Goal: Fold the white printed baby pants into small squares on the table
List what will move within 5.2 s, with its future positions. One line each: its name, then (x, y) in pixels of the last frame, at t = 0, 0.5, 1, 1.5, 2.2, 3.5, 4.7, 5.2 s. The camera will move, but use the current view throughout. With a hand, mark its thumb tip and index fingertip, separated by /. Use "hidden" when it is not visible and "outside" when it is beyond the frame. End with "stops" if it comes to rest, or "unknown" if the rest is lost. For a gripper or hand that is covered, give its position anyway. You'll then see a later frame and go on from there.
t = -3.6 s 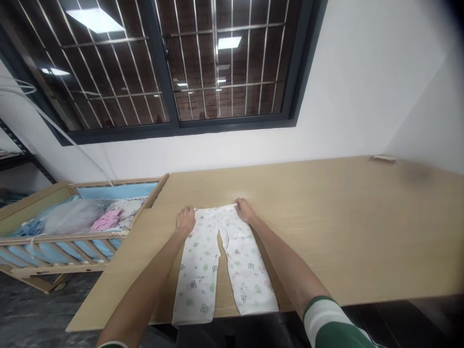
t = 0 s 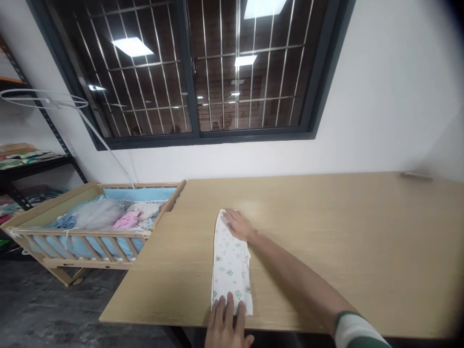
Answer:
white printed baby pants: (231, 265) (231, 270) (237, 274) (231, 253) (232, 247) (230, 243) (228, 231) (230, 233)
left hand: (239, 323)/(240, 302) (214, 323)/(228, 319) (217, 322)/(230, 309) (220, 226)/(221, 229) (242, 290)/(237, 276) (220, 256)/(222, 261) (235, 237)/(226, 222) (228, 238)/(217, 222)
right hand: (228, 225)/(221, 216) (243, 343)/(233, 319) (263, 321)/(244, 318) (237, 225)/(233, 224) (216, 276)/(205, 263) (242, 276)/(233, 252) (231, 238)/(225, 224) (235, 232)/(237, 220)

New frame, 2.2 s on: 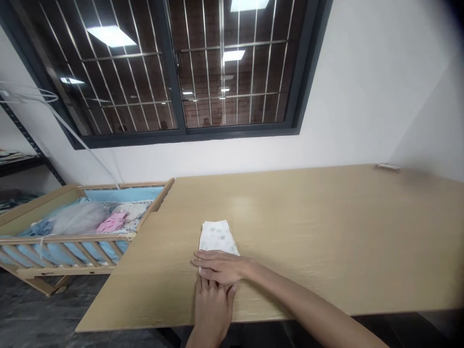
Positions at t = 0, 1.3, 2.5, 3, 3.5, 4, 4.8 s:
white printed baby pants: (218, 243) (217, 239) (216, 227) (218, 229) (219, 229) (220, 228) (221, 237)
left hand: (228, 284)/(224, 271) (206, 253)/(209, 256) (223, 232)/(214, 218) (216, 234)/(205, 219) (217, 241)/(214, 224) (212, 225)/(213, 224) (230, 250)/(230, 249)
right hand: (201, 272)/(191, 260) (228, 270)/(220, 247) (218, 234)/(213, 220) (222, 227)/(225, 215) (229, 237)/(221, 218) (229, 215)/(229, 210) (218, 231)/(210, 222)

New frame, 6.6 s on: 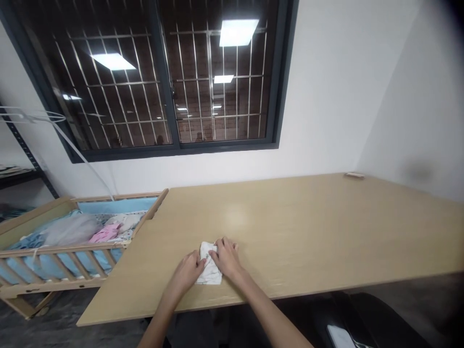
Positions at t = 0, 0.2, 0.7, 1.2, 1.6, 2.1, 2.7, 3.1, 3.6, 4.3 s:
white printed baby pants: (210, 265) (205, 284) outside outside outside outside (206, 300) (212, 264) (213, 258) (215, 253)
left hand: (204, 257)/(200, 263) (200, 273)/(195, 275) (156, 319)/(156, 308) outside outside/(159, 342) (122, 327)/(126, 335) (144, 255)/(147, 250) (185, 230)/(186, 233) (195, 223)/(191, 219) (222, 227)/(219, 229)
right hand: (213, 249)/(215, 247) (209, 266)/(211, 264) (176, 309)/(185, 309) (169, 314)/(179, 314) (167, 333)/(180, 313) (172, 340)/(173, 313) (245, 239)/(235, 232) (233, 228)/(228, 226) (231, 219)/(227, 215) (228, 213)/(224, 210)

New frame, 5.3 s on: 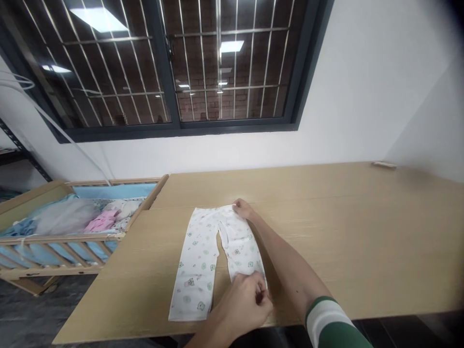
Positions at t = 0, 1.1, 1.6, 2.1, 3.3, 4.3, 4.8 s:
white printed baby pants: (216, 254) (194, 264) (195, 263) (200, 263) (218, 280) (214, 247) (215, 250)
left hand: (263, 296)/(264, 296) (181, 318)/(183, 304) unknown
right hand: (234, 206)/(234, 205) (176, 222)/(178, 213) (178, 277)/(171, 254) (195, 216)/(195, 205) (241, 326)/(229, 320) (205, 260)/(194, 241) (207, 240)/(199, 229)

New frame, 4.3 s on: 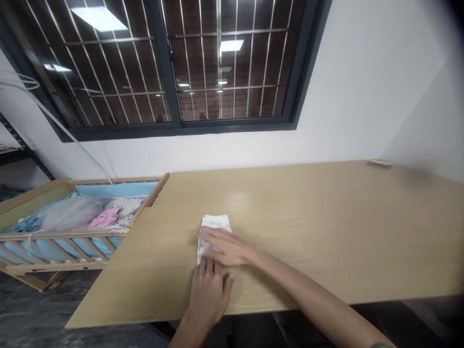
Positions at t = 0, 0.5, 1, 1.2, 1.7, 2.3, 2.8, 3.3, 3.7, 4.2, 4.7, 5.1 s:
white printed baby pants: (215, 240) (215, 244) (216, 243) (216, 239) (216, 224) (216, 223) (216, 223) (218, 220) (221, 232) stops
left hand: (226, 269)/(218, 254) (224, 278)/(220, 258) (206, 265)/(211, 258) (198, 261)/(205, 258) (201, 215)/(202, 216) (220, 228)/(210, 215) (214, 227)/(211, 215) (209, 222)/(211, 218) (215, 230)/(212, 224) (235, 256)/(233, 248) (231, 250)/(234, 236) (229, 242)/(230, 232)
right hand: (207, 251)/(196, 234) (208, 235)/(200, 224) (212, 231)/(207, 220) (222, 265)/(218, 245) (226, 214)/(225, 212) (215, 228)/(211, 216) (223, 228)/(220, 212) (228, 215)/(227, 205) (225, 212)/(231, 206) (215, 231)/(206, 227) (220, 218)/(215, 211) (223, 216)/(219, 208)

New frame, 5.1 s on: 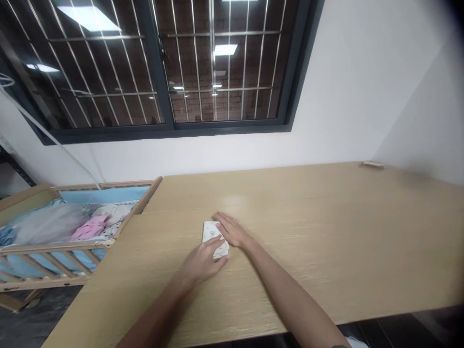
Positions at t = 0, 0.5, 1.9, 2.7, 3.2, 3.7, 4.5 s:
white printed baby pants: (215, 239) (217, 240) hidden outside (220, 287) (219, 265) (219, 264)
left hand: (225, 253)/(226, 241) (210, 235)/(203, 241) unknown
right hand: (219, 223)/(215, 215) (221, 224)/(222, 223) unknown

